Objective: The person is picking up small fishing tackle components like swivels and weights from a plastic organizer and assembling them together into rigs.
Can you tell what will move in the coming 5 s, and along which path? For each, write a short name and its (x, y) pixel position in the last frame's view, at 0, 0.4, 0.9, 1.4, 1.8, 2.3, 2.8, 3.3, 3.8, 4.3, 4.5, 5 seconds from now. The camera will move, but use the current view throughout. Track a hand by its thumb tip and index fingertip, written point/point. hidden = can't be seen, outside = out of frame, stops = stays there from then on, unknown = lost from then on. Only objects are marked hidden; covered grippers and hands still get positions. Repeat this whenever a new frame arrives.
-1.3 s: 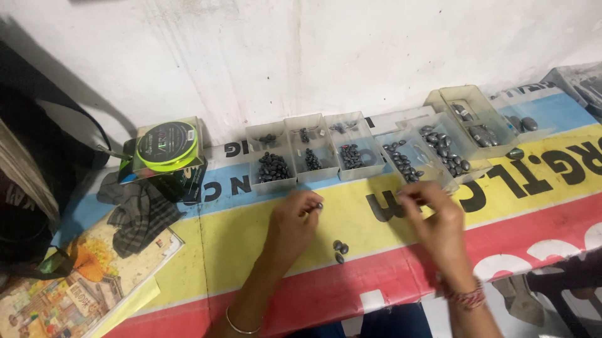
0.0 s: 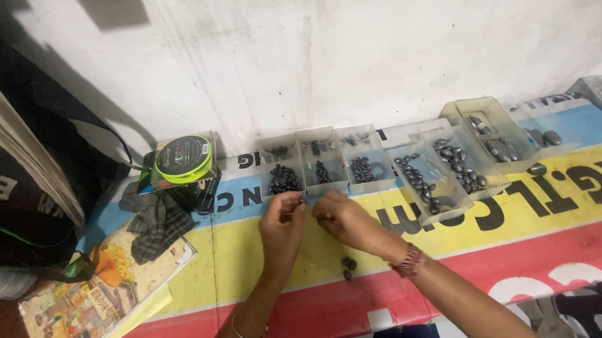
dark oval lead sinker: (302, 200) (333, 217) (332, 220) (329, 217) (330, 218) (332, 223) (335, 225) (337, 226) (336, 225) (330, 219) (333, 223) (339, 228)
dark oval lead sinker: (352, 265) (352, 265) (352, 265) (352, 265) (348, 255) (343, 243) (343, 224) (344, 225) hidden hidden hidden hidden
dark oval lead sinker: (346, 261) (346, 261) (346, 261) (346, 261) (346, 261) (346, 261) (346, 261) (346, 261) (346, 261) (342, 265) (343, 251) (346, 225)
left hand: (302, 206)/(301, 197) (333, 221)/(332, 206) (332, 224)/(331, 209) (328, 222)/(327, 206) (329, 223)/(329, 207) (329, 227)/(332, 213) (334, 229)/(336, 213) (336, 229)/(339, 214) (334, 229)/(336, 213) (329, 224)/(330, 208) (331, 227)/(334, 212) (339, 232)/(341, 220)
right hand: (322, 221)/(314, 214) (340, 227)/(337, 209) (339, 222)/(339, 218) (393, 207)/(392, 205) (353, 259)/(344, 264) (346, 248)/(342, 243) (346, 231)/(342, 221) (344, 233)/(342, 221) (393, 192)/(393, 183) (347, 264)/(338, 264) (347, 257)/(341, 254) (346, 229)/(343, 223)

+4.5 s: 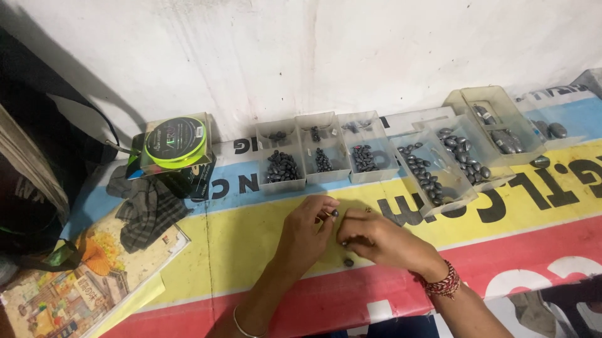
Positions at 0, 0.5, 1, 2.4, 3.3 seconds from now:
dark oval lead sinker: (345, 242) (350, 216) hidden hidden hidden
dark oval lead sinker: (348, 262) (348, 262) (348, 262) (348, 215) (349, 221)
right hand: (349, 248)/(343, 245) (350, 220)/(347, 213) (386, 193)/(384, 183) (342, 208)/(339, 198) (341, 219)/(331, 203)

